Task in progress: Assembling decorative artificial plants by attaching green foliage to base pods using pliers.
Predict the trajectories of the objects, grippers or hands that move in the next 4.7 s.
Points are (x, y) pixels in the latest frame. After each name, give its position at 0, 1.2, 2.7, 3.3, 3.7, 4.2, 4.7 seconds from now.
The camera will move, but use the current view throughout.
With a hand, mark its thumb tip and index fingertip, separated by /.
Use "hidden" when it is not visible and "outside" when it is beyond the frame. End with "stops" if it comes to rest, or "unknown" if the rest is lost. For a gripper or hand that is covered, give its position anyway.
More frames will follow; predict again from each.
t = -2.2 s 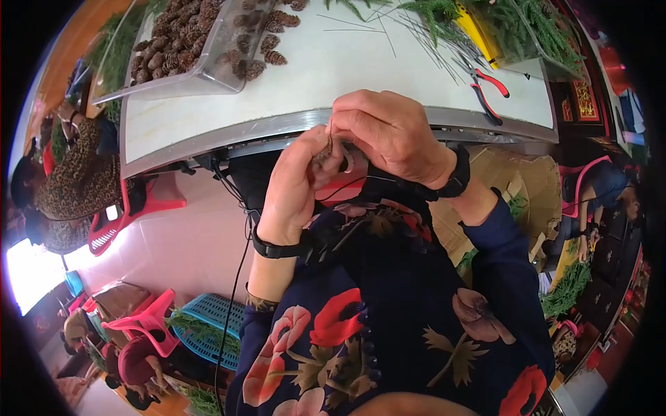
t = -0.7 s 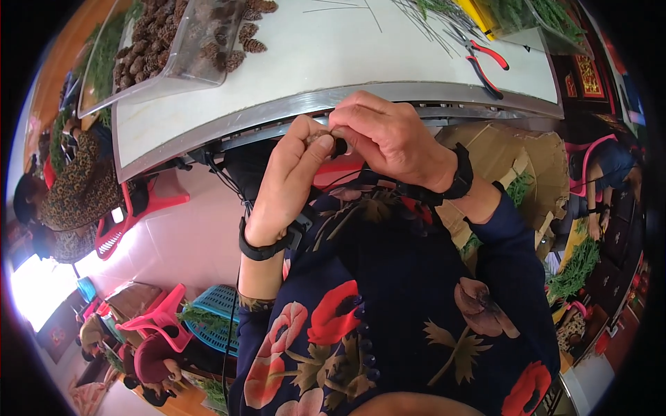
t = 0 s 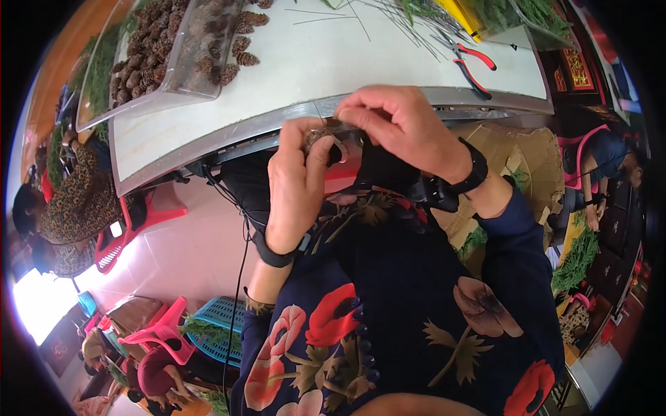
brown pine cone with wire: (329, 137) (294, 130) (453, 174) (417, 158) (399, 143) (387, 158) (370, 150)
green foliage sprig: hidden hidden outside (334, 71) (307, 89) (323, 102) (356, 96)
left hand: (328, 141)/(321, 126) (286, 125)/(281, 104) outside (296, 65)/(294, 44) (270, 93)/(262, 76) (297, 84)/(288, 75) (317, 109)/(301, 72)
right hand: (350, 123)/(344, 118) (318, 130)/(312, 118) (464, 164)/(457, 162) (432, 138)/(419, 141) (416, 113)/(400, 115) (401, 140)/(395, 138) (383, 132)/(383, 128)

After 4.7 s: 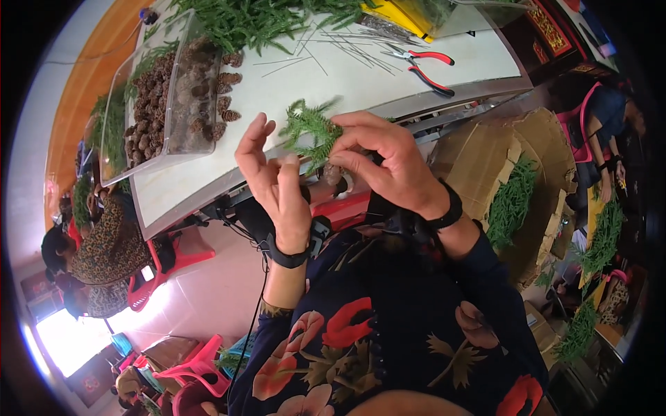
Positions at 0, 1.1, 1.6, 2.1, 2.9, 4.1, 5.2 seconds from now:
brown pine cone with wire: (333, 174) (372, 143) (343, 147) (348, 148) (341, 156) (344, 162) (348, 172)
green foliage sprig: (311, 131) (330, 134) (329, 128) (331, 138) (329, 136) (328, 144) (333, 157)
left hand: (280, 149)/(264, 122) (315, 141)/(307, 132) (319, 143)/(318, 130) (314, 140)/(314, 129) (317, 144)/(315, 129) (309, 143)/(323, 138) (342, 164)/(336, 160)
right hand: (341, 156)/(340, 152) (390, 124)/(386, 115) (350, 130)/(347, 128) (352, 147)/(359, 144) (345, 153)/(352, 152) (345, 169)/(351, 156) (353, 178)/(354, 160)

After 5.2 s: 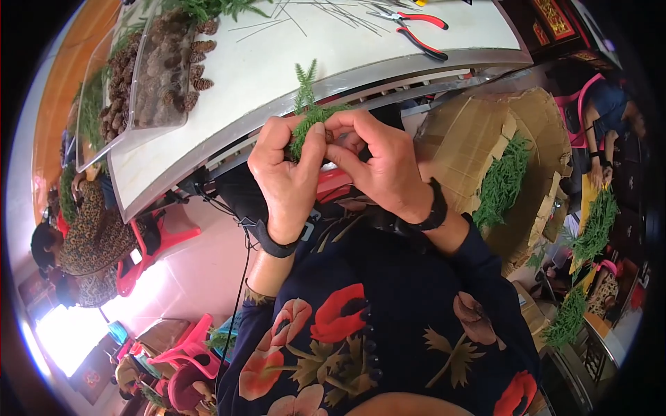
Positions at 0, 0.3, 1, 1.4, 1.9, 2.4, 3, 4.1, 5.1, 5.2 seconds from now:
brown pine cone with wire: (327, 137) (337, 147) (333, 151) (331, 151) (341, 149) (346, 168) hidden hidden hidden hidden
green foliage sprig: (309, 121) (327, 128) (322, 136) (327, 125) (336, 131) (355, 163) (343, 137) (324, 151) (310, 140) (309, 142)
red and black needle-nose pliers: (411, 26) (411, 26) (411, 26) (411, 26) (411, 26) (411, 26) (411, 26) (411, 24) (347, 77) (349, 80)
left hand: (319, 128)/(313, 125) (333, 140)/(323, 136) (327, 142)/(324, 138) (328, 138)/(324, 124) (335, 137)/(335, 131) (347, 151)/(348, 147) (350, 141)/(343, 129) (315, 131)/(315, 129) (308, 127)/(304, 126) (309, 127)/(303, 125)
right hand: (332, 144)/(333, 123) (341, 106)/(331, 103) (337, 127)/(337, 118) (343, 129)/(342, 126) (356, 117)/(349, 119) (362, 133)/(347, 130) (362, 127)/(368, 120) (423, 48)/(416, 11) (325, 120)/(335, 99) (324, 121)/(333, 102)

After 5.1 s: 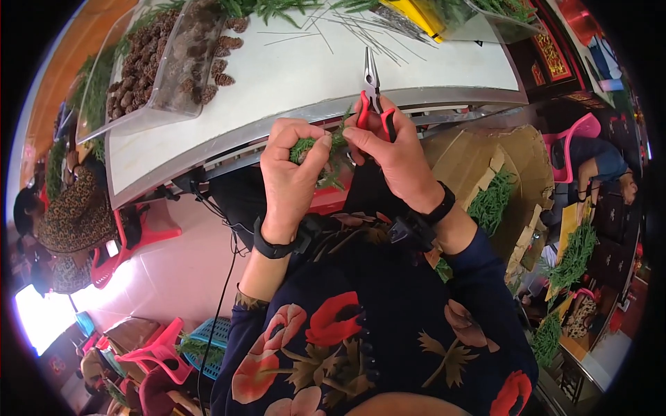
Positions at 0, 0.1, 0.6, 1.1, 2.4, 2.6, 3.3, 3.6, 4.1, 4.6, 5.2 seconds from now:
green foliage sprig: (325, 152) (324, 153) (331, 170) (340, 192) (335, 203) (336, 188) (336, 202) (336, 192) (330, 194) (333, 178) (331, 158)
red and black needle-nose pliers: (373, 99) (374, 102) (363, 124) (369, 141) (373, 143) (377, 141) (377, 140) (381, 142) (385, 138) (385, 132) (373, 141)
left hand: (325, 139)/(321, 137) (326, 140)/(320, 137) (327, 145)/(328, 144) (326, 153)/(330, 153) (326, 149)/(335, 160) (331, 148)/(339, 153) (331, 149)/(341, 159) (336, 151)/(345, 156) (329, 145)/(339, 152) (330, 143)/(341, 144) (327, 140)/(331, 131)
right hand: (345, 135)/(355, 117) (343, 136)/(353, 120) (357, 154)/(352, 130) (386, 153)/(355, 130) (380, 148)/(362, 129) (385, 154)/(375, 138) (381, 144)/(363, 126) (383, 152)/(376, 135) (388, 148)/(376, 127) (388, 145)/(383, 129) (371, 164)/(377, 154)

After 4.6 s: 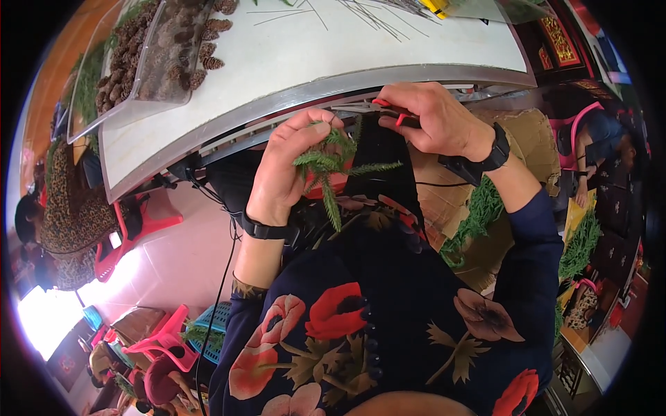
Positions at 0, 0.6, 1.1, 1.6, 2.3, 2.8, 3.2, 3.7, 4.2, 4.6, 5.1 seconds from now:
green foliage sprig: (329, 160) (328, 139) (328, 138) (329, 139) (320, 136) (323, 138) (322, 140) (324, 154) (326, 160) (325, 174) (326, 154)
red and black needle-nose pliers: (385, 110) (373, 120) (369, 121) (369, 120) (375, 104) (364, 121) (362, 124) (366, 124) (370, 130) (366, 138) (376, 128)
left hand: (325, 123)/(337, 124) (323, 120)/(327, 110) (324, 119)/(330, 109) (325, 120)/(329, 112) (313, 116)/(315, 106) (316, 120)/(318, 114) (317, 121)/(320, 117) (312, 129)/(321, 123) (316, 132)/(327, 120) (318, 139)/(336, 124) (316, 131)/(316, 108)
right hand: (389, 125)/(383, 107) (370, 144)/(377, 134) (367, 144)/(375, 132) (370, 141)/(377, 124) (391, 125)/(378, 94) (370, 151)/(353, 131) (362, 153)/(361, 139) (367, 150)/(358, 120) (370, 157)/(365, 135) (366, 168)/(368, 149) (374, 156)/(367, 134)

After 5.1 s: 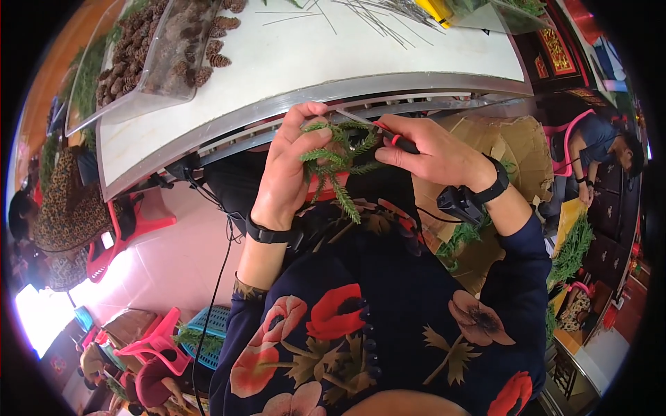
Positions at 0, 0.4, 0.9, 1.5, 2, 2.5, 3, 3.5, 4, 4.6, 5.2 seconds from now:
green foliage sprig: (333, 156) (332, 154) (330, 150) (334, 134) (353, 89) hidden hidden hidden hidden hidden hidden
red and black needle-nose pliers: (381, 132) (378, 130) (378, 134) (372, 131) (419, 103) hidden hidden (444, 44) (433, 29) stops
left hand: (324, 133)/(323, 110) (326, 133)/(323, 107) (331, 132)/(320, 107) (327, 132)/(325, 110) (326, 112)/(304, 77) (288, 67)/(279, 72) (291, 70)/(284, 79) (300, 65)/(291, 73) (305, 64)/(295, 74) (315, 60)/(306, 67) (315, 60)/(303, 68)
right hand: (379, 159)/(372, 137) (379, 155)/(377, 132) (379, 160)/(379, 143) (368, 151)/(368, 136) (403, 121)/(404, 111) unknown

